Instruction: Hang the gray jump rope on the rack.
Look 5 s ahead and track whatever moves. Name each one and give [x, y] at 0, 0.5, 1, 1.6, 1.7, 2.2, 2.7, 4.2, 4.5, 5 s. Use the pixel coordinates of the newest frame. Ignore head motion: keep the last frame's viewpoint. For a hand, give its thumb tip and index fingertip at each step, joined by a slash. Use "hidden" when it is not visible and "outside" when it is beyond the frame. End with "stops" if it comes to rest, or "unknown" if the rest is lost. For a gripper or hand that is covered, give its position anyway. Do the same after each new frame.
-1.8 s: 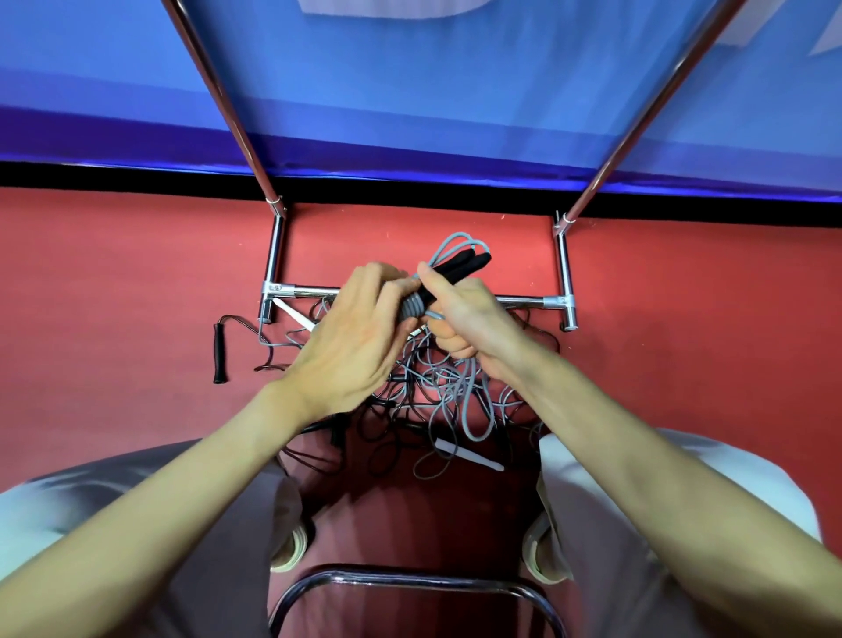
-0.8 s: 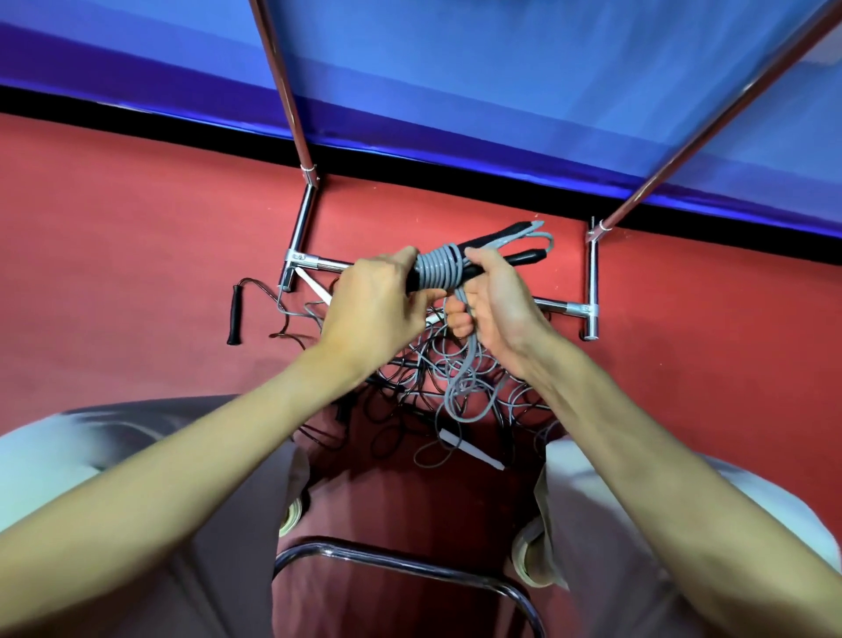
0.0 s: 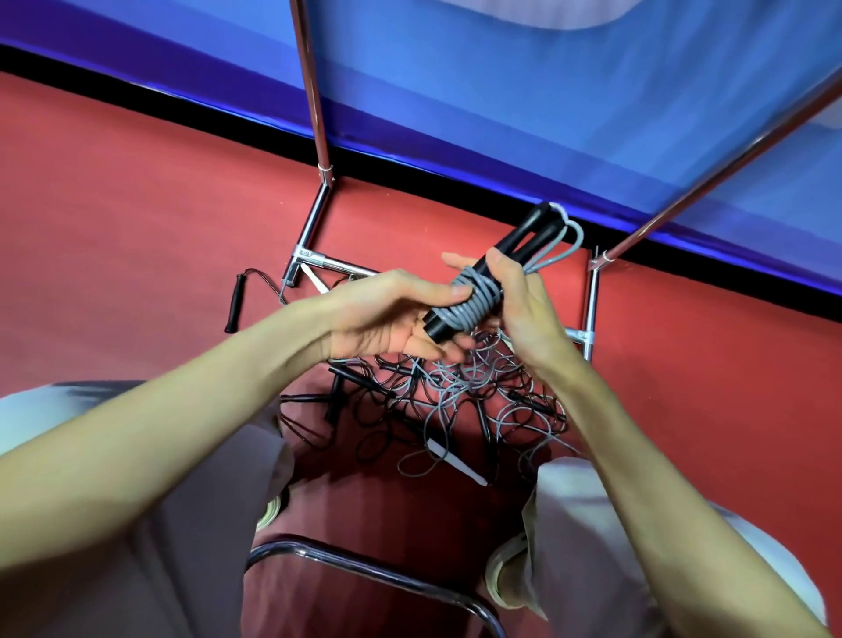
gray jump rope with black handles: [476, 289] [454, 274] [462, 280] [477, 283] [478, 283] [457, 272] [482, 277] [480, 278] [469, 300] [453, 281]
left hand: [458, 286]/[471, 307] [457, 293]/[451, 286] [449, 297]/[441, 258] [482, 293]/[478, 319] [488, 297]/[473, 321] [463, 286]/[428, 275] [478, 305]/[461, 259] [454, 298]/[461, 253] [477, 276]/[469, 326] [464, 292]/[422, 283]

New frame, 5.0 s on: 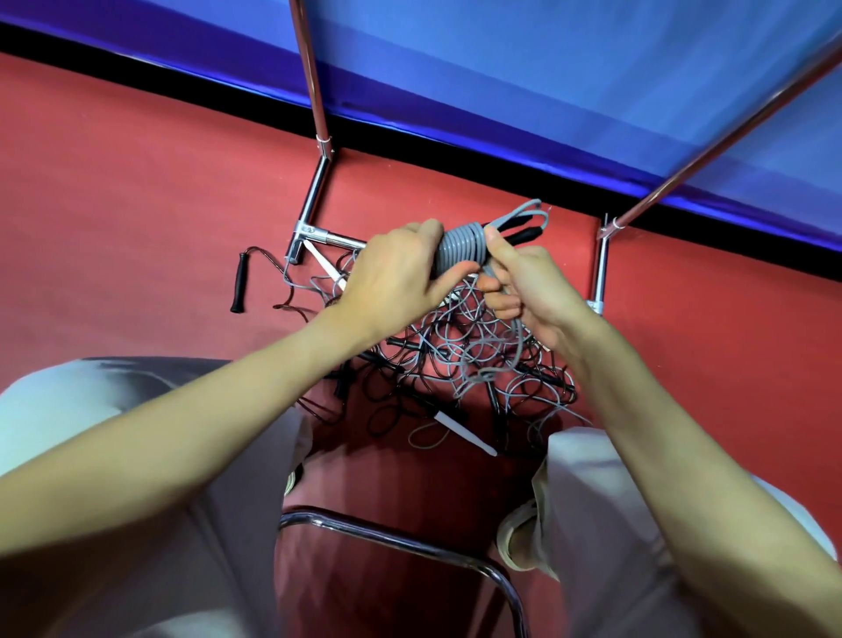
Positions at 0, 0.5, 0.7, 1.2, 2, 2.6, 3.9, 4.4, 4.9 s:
gray jump rope with black handles: [462, 247] [476, 258] [488, 250] [469, 240] [458, 250] [443, 251] [486, 238] [474, 227] [479, 234]
left hand: [473, 259]/[429, 251] [475, 278]/[456, 236] [497, 267]/[480, 270] [467, 256]/[457, 230] [473, 188]/[460, 210] [438, 215]/[444, 247] [472, 244]/[478, 261] [464, 244]/[452, 206] [459, 256]/[467, 206]
right hand: [484, 227]/[491, 277] [497, 224]/[483, 266] [501, 218]/[490, 258] [495, 217]/[474, 263] [482, 217]/[476, 260] [463, 223]/[450, 257] [515, 191]/[483, 259] [509, 210]/[478, 265] [501, 207]/[490, 241]

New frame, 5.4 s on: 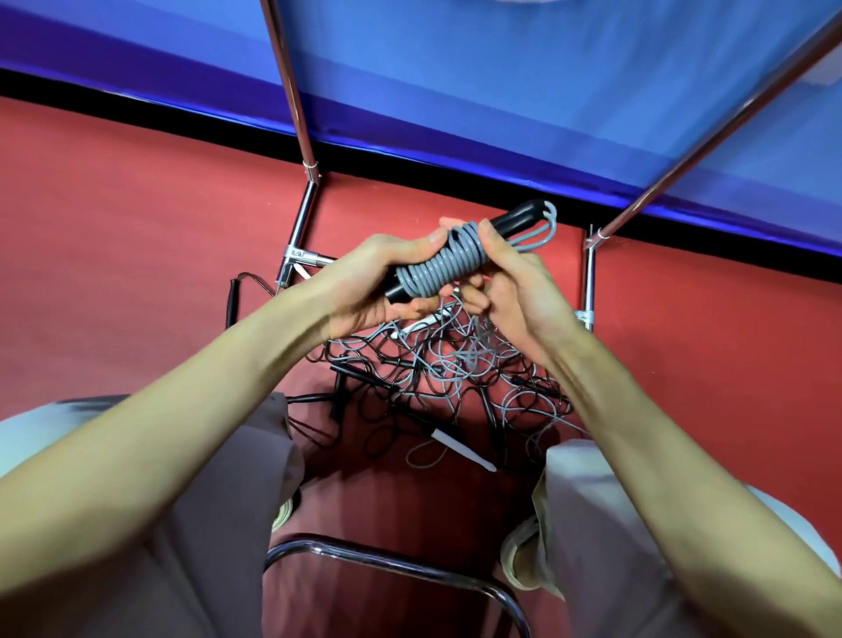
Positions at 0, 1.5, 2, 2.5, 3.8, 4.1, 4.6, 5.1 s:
gray jump rope with black handles: [453, 258] [459, 263] [464, 271] [448, 251] [469, 256] [458, 265] [435, 293] [423, 277]
left hand: [447, 237]/[465, 268] [457, 274]/[447, 248] [471, 294]/[457, 244] [449, 271]/[446, 266] [472, 248]/[459, 257] [463, 291]/[463, 289] [466, 247]/[473, 308] [443, 221]/[449, 289]
right hand: [476, 228]/[440, 230] [495, 214]/[489, 286] [489, 236]/[487, 267] [476, 235]/[497, 285] [494, 227]/[467, 233] [485, 228]/[460, 239] [451, 285]/[457, 286] [461, 260]/[472, 295]

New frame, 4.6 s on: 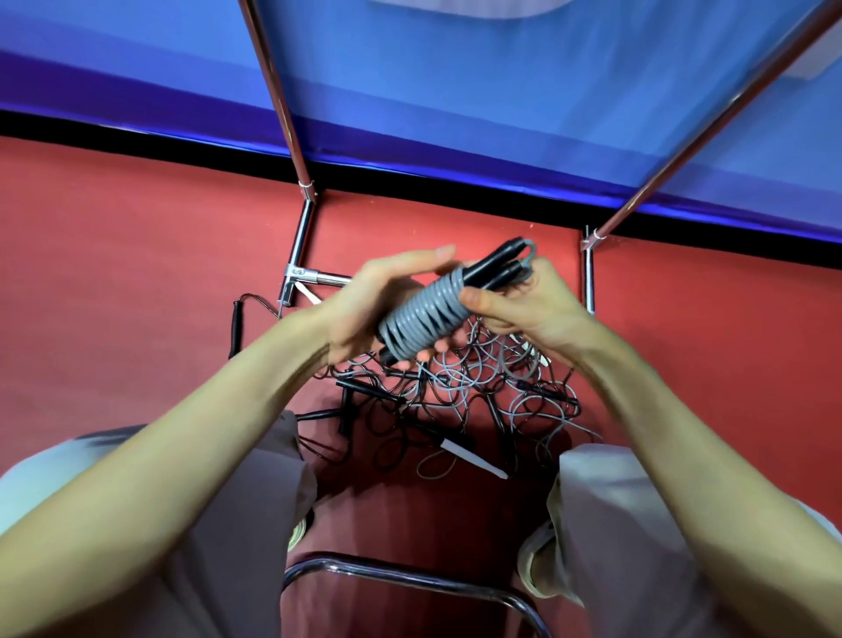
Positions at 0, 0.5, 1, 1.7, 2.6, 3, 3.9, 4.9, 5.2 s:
gray jump rope with black handles: [434, 310] [422, 295] [437, 290] [445, 282] [425, 315] [428, 295] [447, 283] [446, 322] [427, 329]
left hand: [462, 264]/[473, 323] [438, 239]/[448, 305] [455, 257]/[457, 299] [454, 307]/[421, 265] [445, 267]/[440, 329] [457, 271]/[433, 309] [462, 298]/[466, 227] [469, 283]/[453, 308] [461, 282]/[470, 323]
right hand: [450, 302]/[456, 301] [458, 276]/[471, 310] [491, 289]/[472, 303] [470, 245]/[470, 281] [452, 274]/[479, 311] [468, 302]/[468, 318] [473, 243]/[465, 276] [475, 263]/[475, 302] [463, 268]/[440, 300]

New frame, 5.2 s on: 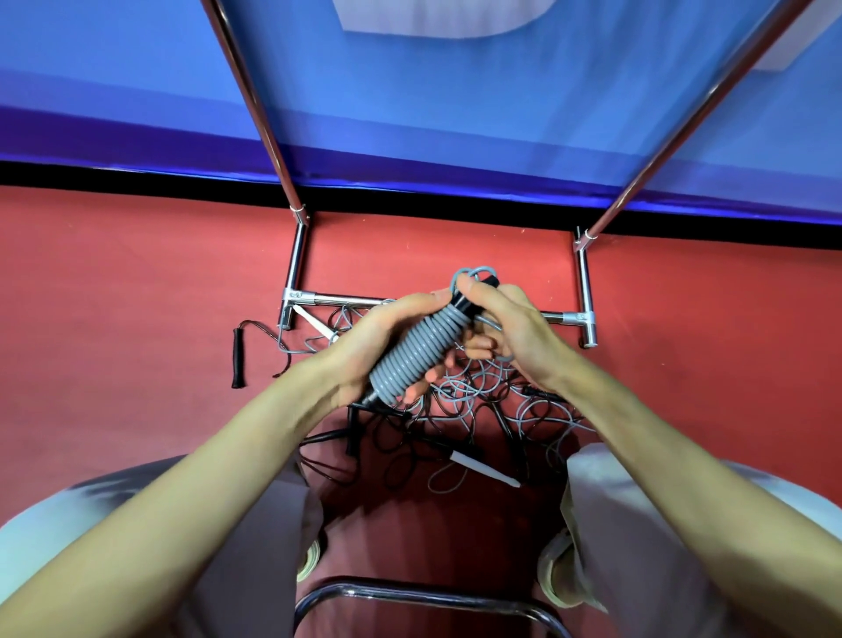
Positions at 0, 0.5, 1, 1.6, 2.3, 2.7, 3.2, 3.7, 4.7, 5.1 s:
gray jump rope with black handles: [424, 346] [401, 317] [424, 336] [422, 313] [437, 320] [437, 328] [431, 337] [420, 334] [412, 341] [445, 347]
left hand: [454, 297]/[466, 337] [414, 265]/[426, 303] [441, 287]/[447, 324] [441, 296]/[438, 280] [454, 306]/[456, 279] [455, 325]/[454, 313] [459, 341]/[431, 328] [464, 335]/[433, 324] [439, 276]/[439, 290] [472, 270]/[459, 292]
right hand: [454, 282]/[435, 316] [455, 286]/[443, 268] [461, 279]/[467, 265] [453, 286]/[462, 278] [471, 283]/[471, 280] [471, 311]/[461, 298] [458, 329]/[459, 314] [465, 323]/[451, 298] [460, 283]/[467, 275] [476, 276]/[480, 254]

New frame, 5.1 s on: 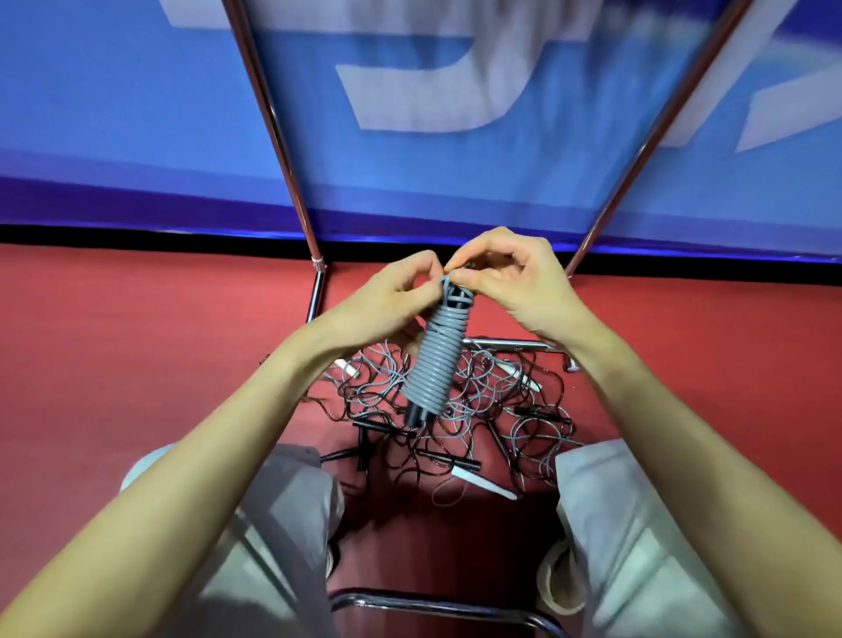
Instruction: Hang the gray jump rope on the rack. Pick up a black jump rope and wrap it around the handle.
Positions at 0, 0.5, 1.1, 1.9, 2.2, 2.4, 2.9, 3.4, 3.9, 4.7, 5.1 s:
gray jump rope with black handles: [438, 353] [443, 207] [509, 67] outside outside outside outside outside outside hidden hidden
left hand: [447, 278]/[438, 290] [406, 85]/[409, 107] outside unknown
right hand: [448, 280]/[449, 265] [409, 247]/[492, 66] [618, 52]/outside unknown

